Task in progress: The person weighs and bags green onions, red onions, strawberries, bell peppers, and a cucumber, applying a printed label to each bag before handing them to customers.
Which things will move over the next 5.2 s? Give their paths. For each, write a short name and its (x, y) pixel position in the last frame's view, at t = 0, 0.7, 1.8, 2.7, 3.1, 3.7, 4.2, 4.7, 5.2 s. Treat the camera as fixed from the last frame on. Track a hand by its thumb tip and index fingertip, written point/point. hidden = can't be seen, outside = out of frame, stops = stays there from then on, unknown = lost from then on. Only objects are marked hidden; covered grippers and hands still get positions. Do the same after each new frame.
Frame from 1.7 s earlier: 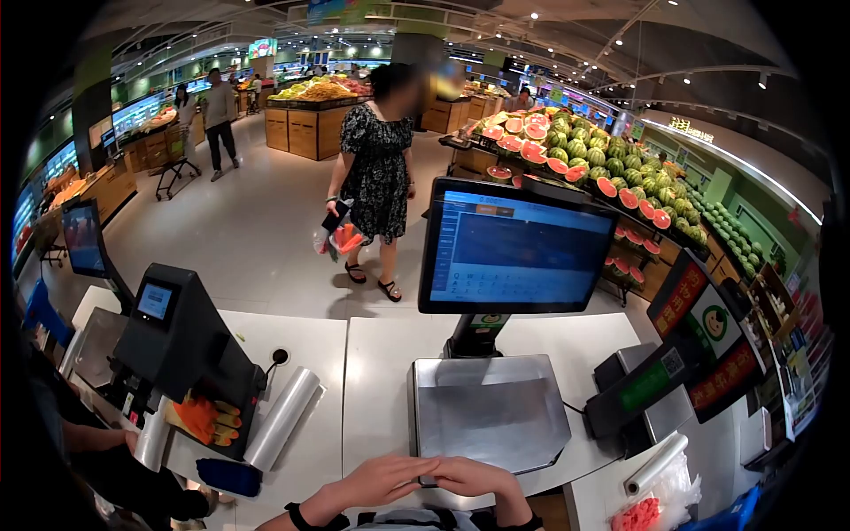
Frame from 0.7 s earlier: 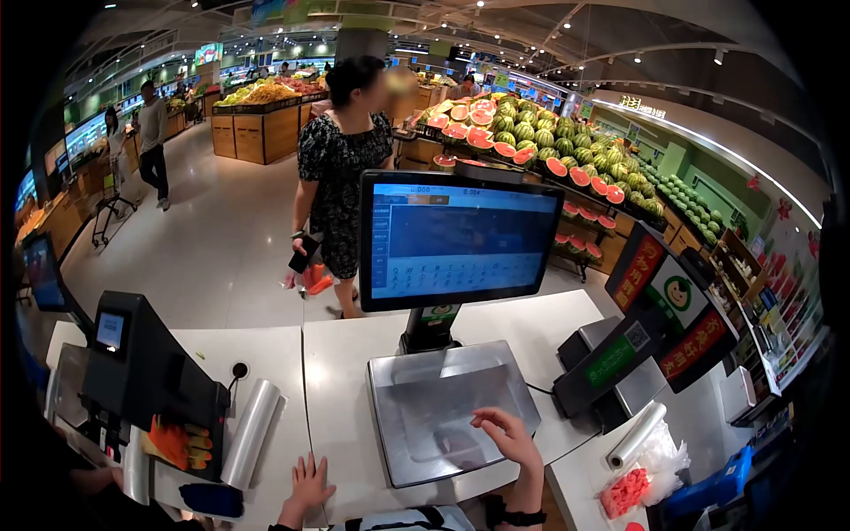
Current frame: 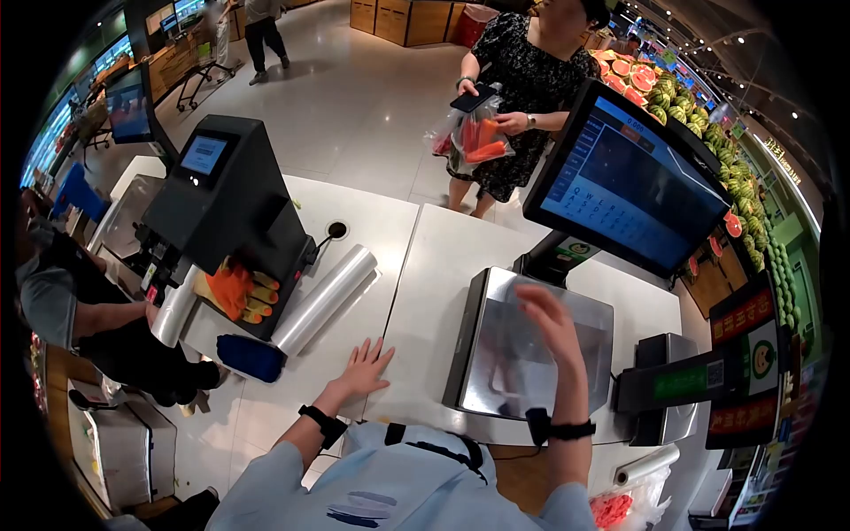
bag of red-orange peppers: (483, 139) (483, 139) (446, 305) (516, 340) (554, 359) (554, 359) (554, 359) (563, 372) (558, 386)
bag of green vegetables: hidden hidden (423, 262) (397, 324) stops
left hand: (386, 383)/(392, 346) (386, 379)/(391, 346) (412, 290)/(418, 273) (373, 342)/(380, 343) (359, 379)/(384, 345) (519, 273)/(549, 237) (620, 221)/(645, 183) (628, 348)/(633, 327) (584, 374)/(613, 319)
right hand: (529, 304)/(521, 290) (476, 245)/(471, 236) (463, 310)/(469, 284) (587, 335)/(581, 329) (605, 365)/(606, 356) (641, 421)/(655, 415) (634, 438)/(646, 432) (629, 355)/(632, 345) (622, 346)/(630, 327)

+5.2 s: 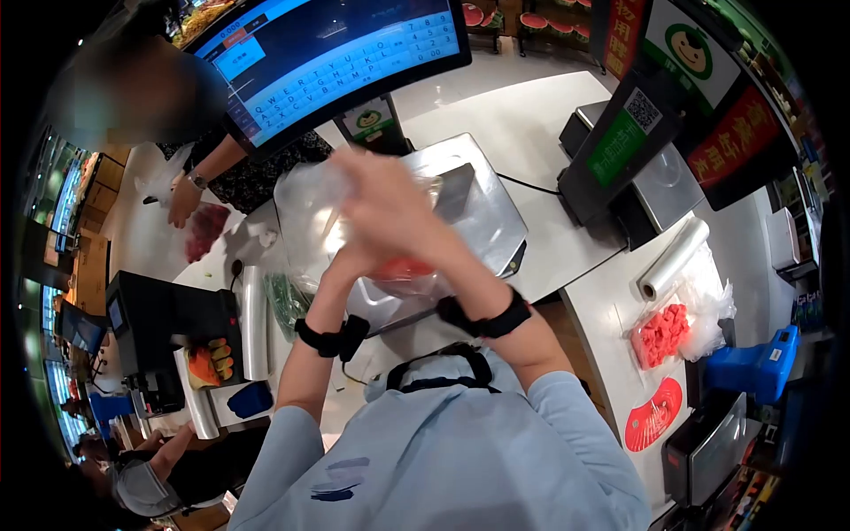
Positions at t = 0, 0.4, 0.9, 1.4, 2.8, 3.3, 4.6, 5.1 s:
bag of red-orange peppers: (398, 265) (386, 240) (391, 263) (364, 291) (240, 391) (202, 421) (182, 404) (206, 301)
white printed label: hidden hidden (531, 254) (386, 265) hidden hidden hidden hidden
left hand: (415, 235)/(381, 163) (338, 191)/(360, 190) (321, 223)/(344, 211) (289, 262)/(305, 253) (192, 357)/(184, 334) (149, 404)/(140, 399) (135, 391)/(129, 395) (143, 250)/(148, 248)
right hand: (357, 194)/(338, 172) (529, 241)/(536, 222) (544, 248)/(546, 249) (370, 285)/(391, 226) (235, 383)/(221, 360) (177, 400)/(174, 395) (181, 383)/(176, 364) (295, 343)/(280, 296)

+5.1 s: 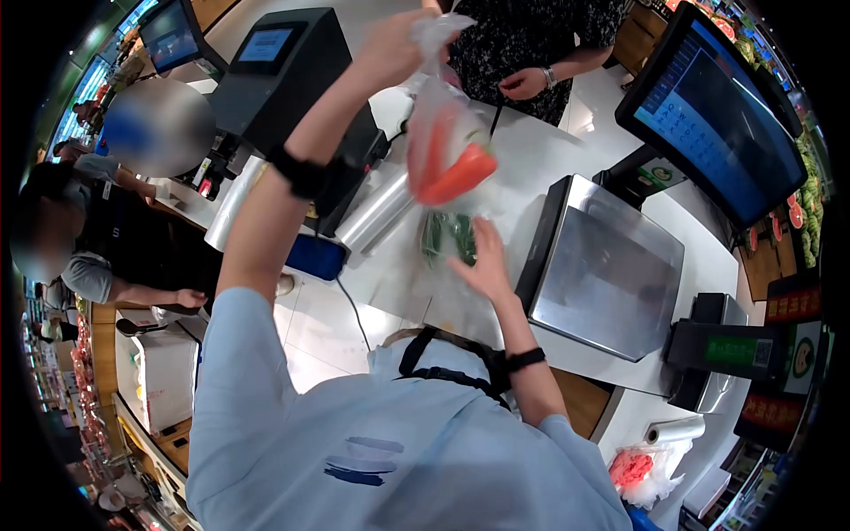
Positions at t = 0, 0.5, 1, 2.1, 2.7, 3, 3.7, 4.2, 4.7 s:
bag of red-orange peppers: (448, 157) (501, 137) (505, 143) (489, 118) stops
bag of green vegetables: (449, 239) (467, 227) (589, 227) (637, 276) stops
left hand: (450, 32)/(446, 36) (528, 90)/(526, 81) (532, 111)/(522, 100) (516, 227)/(533, 216) (525, 232)/(535, 217) (523, 234)/(533, 218) (509, 228)/(515, 214) (497, 220)/(499, 209) (508, 223)/(511, 213)
right hand: (448, 262)/(478, 212) (516, 236)/(508, 215) (672, 255)/(667, 248) (702, 379)/(711, 373) (706, 381)/(707, 376) (705, 373)/(687, 375) (685, 367)/(684, 371) (697, 348)/(678, 356) (695, 353)/(676, 366)

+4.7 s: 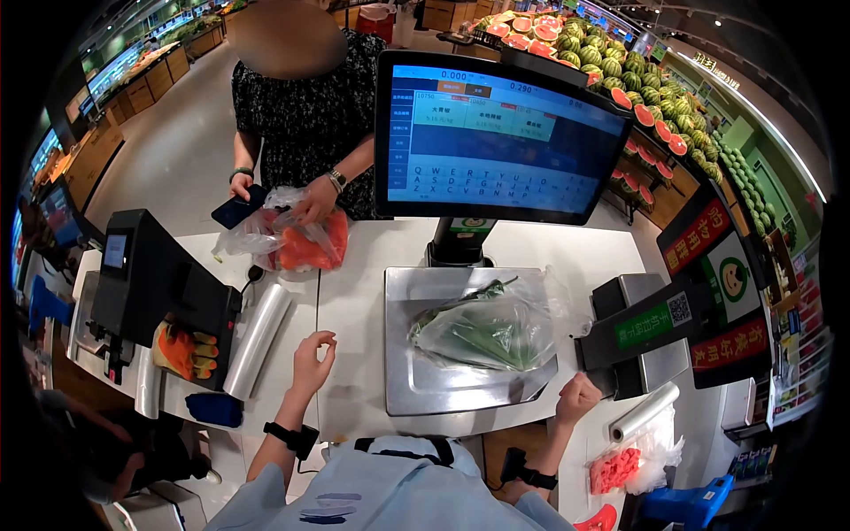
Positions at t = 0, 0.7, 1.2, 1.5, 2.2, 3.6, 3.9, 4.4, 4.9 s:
left hand: (332, 342)/(331, 333) (317, 359)/(319, 353) (290, 381)/(286, 380) (296, 370)/(292, 368) (293, 359)/(291, 357) unknown
right hand: (580, 369)/(567, 390) (579, 375)/(574, 379) (542, 367)/(545, 347) (482, 363)/(480, 320) (480, 376)/(480, 359) (554, 334)/(580, 302) (559, 323)/(568, 316) (585, 340)/(597, 323) (560, 398)/(561, 389)

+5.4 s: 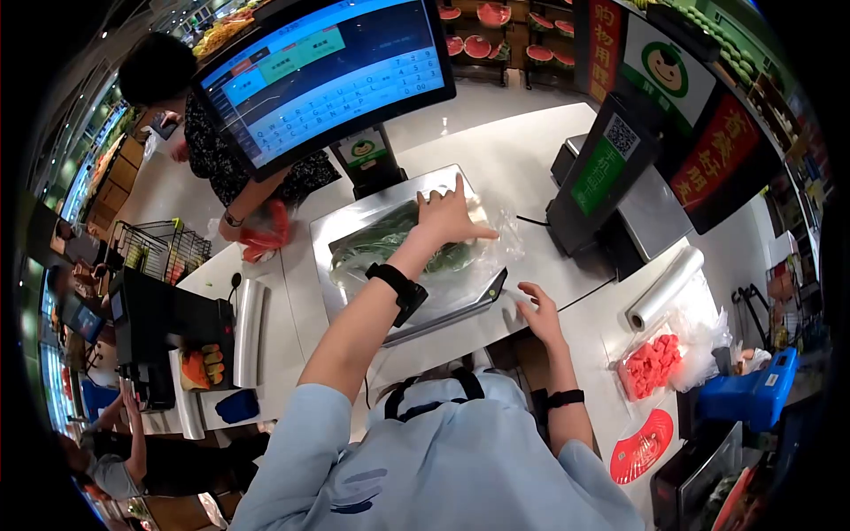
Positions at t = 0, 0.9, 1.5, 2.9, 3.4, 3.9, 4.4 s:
bag of green vegetables: (392, 244) (392, 250) (386, 254) (266, 300) (252, 309) (218, 329) (219, 389)
white printed label: hidden hidden (518, 166) (278, 318) hidden hidden hidden
left hand: (490, 235)/(458, 179) (471, 219)/(462, 209) (449, 219)/(449, 185) (189, 281)/(193, 282) (181, 296)/(182, 295) (167, 309)/(176, 295) (177, 365)/(175, 358)
right hand: (520, 300)/(521, 282) (518, 300)/(524, 275) (454, 224)/(499, 187) (279, 306)/(284, 296) (243, 370)/(216, 321) (199, 353)/(175, 296) (189, 386)/(180, 375)

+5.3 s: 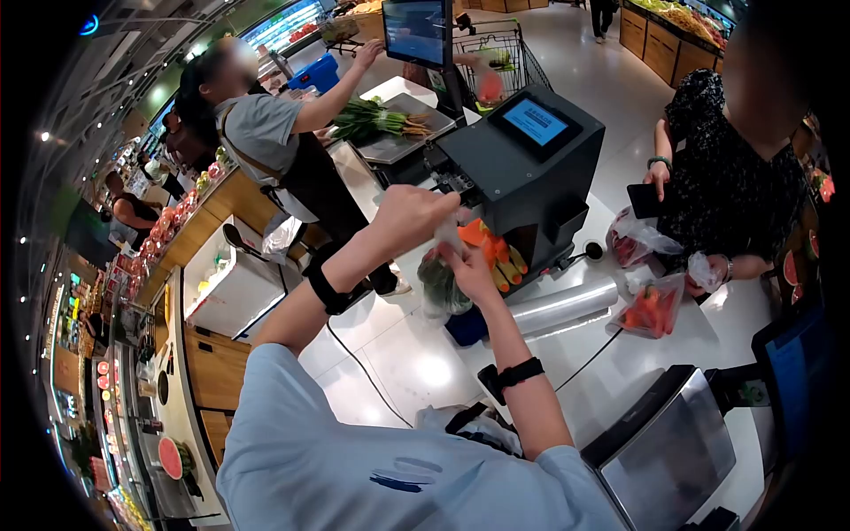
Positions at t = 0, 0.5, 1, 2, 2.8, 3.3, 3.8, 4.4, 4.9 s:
bag of green vegetables: (442, 279) (431, 261) (514, 308) (647, 319) (628, 367) stops
bag of small red fruit: (630, 243) (630, 243) (630, 243) (630, 243) (667, 297) (691, 446) (683, 465) stops
left hand: (457, 208)/(439, 206) (448, 183)/(429, 184) (533, 200)/(501, 205) (688, 270)/(678, 271) (648, 282)/(647, 264) (682, 444)/(686, 412) (670, 460)/(695, 432) (662, 445)/(668, 441) (657, 433)/(666, 426)
right hand: (440, 240)/(433, 248) (432, 225)/(434, 231) (552, 291)/(550, 261) (677, 321)/(686, 322) (719, 296)/(727, 279) (746, 449)/(741, 437) (725, 494)/(736, 488) outside outside

